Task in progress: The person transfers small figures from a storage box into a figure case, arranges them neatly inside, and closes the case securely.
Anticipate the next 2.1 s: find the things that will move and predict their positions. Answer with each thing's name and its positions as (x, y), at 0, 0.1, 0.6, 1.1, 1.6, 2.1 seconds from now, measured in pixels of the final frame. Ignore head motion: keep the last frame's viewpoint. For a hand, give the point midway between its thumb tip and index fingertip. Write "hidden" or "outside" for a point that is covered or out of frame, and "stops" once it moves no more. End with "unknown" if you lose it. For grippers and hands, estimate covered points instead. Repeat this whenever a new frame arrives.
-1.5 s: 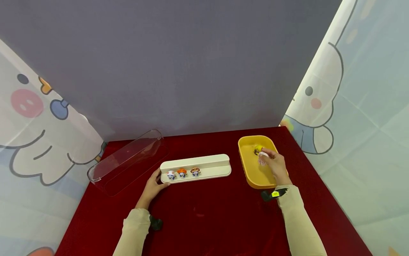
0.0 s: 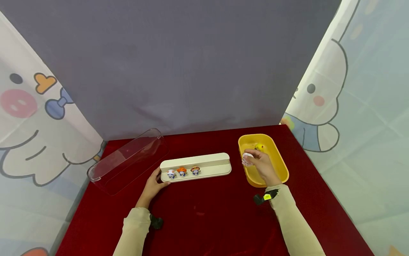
pink and white figure: (247, 159) (245, 160) (238, 162) (231, 165) (225, 167) (221, 168)
right hand: (246, 155) (244, 155) (236, 158) (228, 161) (222, 164) (218, 166)

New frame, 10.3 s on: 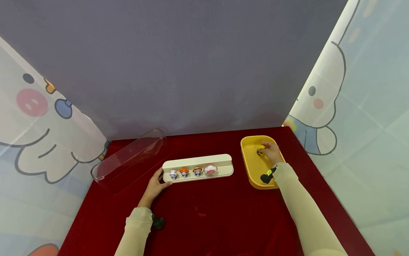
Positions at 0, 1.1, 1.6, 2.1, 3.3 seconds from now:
yellow figure: (261, 150) (261, 149) (254, 146) (250, 145) (242, 148)
right hand: (263, 148) (263, 147) (257, 144) (252, 144) (245, 147)

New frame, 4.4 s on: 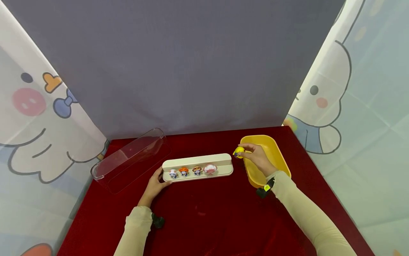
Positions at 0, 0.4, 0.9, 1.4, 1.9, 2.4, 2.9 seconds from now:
yellow figure: (238, 152) (237, 154) (236, 157) (235, 159) (232, 162) (229, 165) (226, 167)
right hand: (240, 151) (237, 153) (236, 156) (235, 158) (232, 161) (228, 165) (225, 167)

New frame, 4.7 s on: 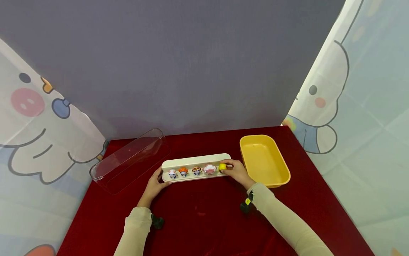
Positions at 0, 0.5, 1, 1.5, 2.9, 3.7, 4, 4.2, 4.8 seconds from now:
left hand: (164, 176) (164, 176) (164, 176) (164, 176) (164, 176) (164, 176) (159, 177) (155, 177) (147, 174)
right hand: (220, 169) (220, 169) (222, 167) (228, 163) (230, 169) stops

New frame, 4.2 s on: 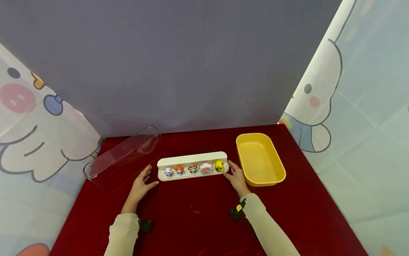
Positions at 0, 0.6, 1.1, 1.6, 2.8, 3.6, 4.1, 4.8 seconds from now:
left hand: (150, 176) (142, 172) (129, 168) (113, 167) (82, 172) (84, 174) (90, 173) (90, 171)

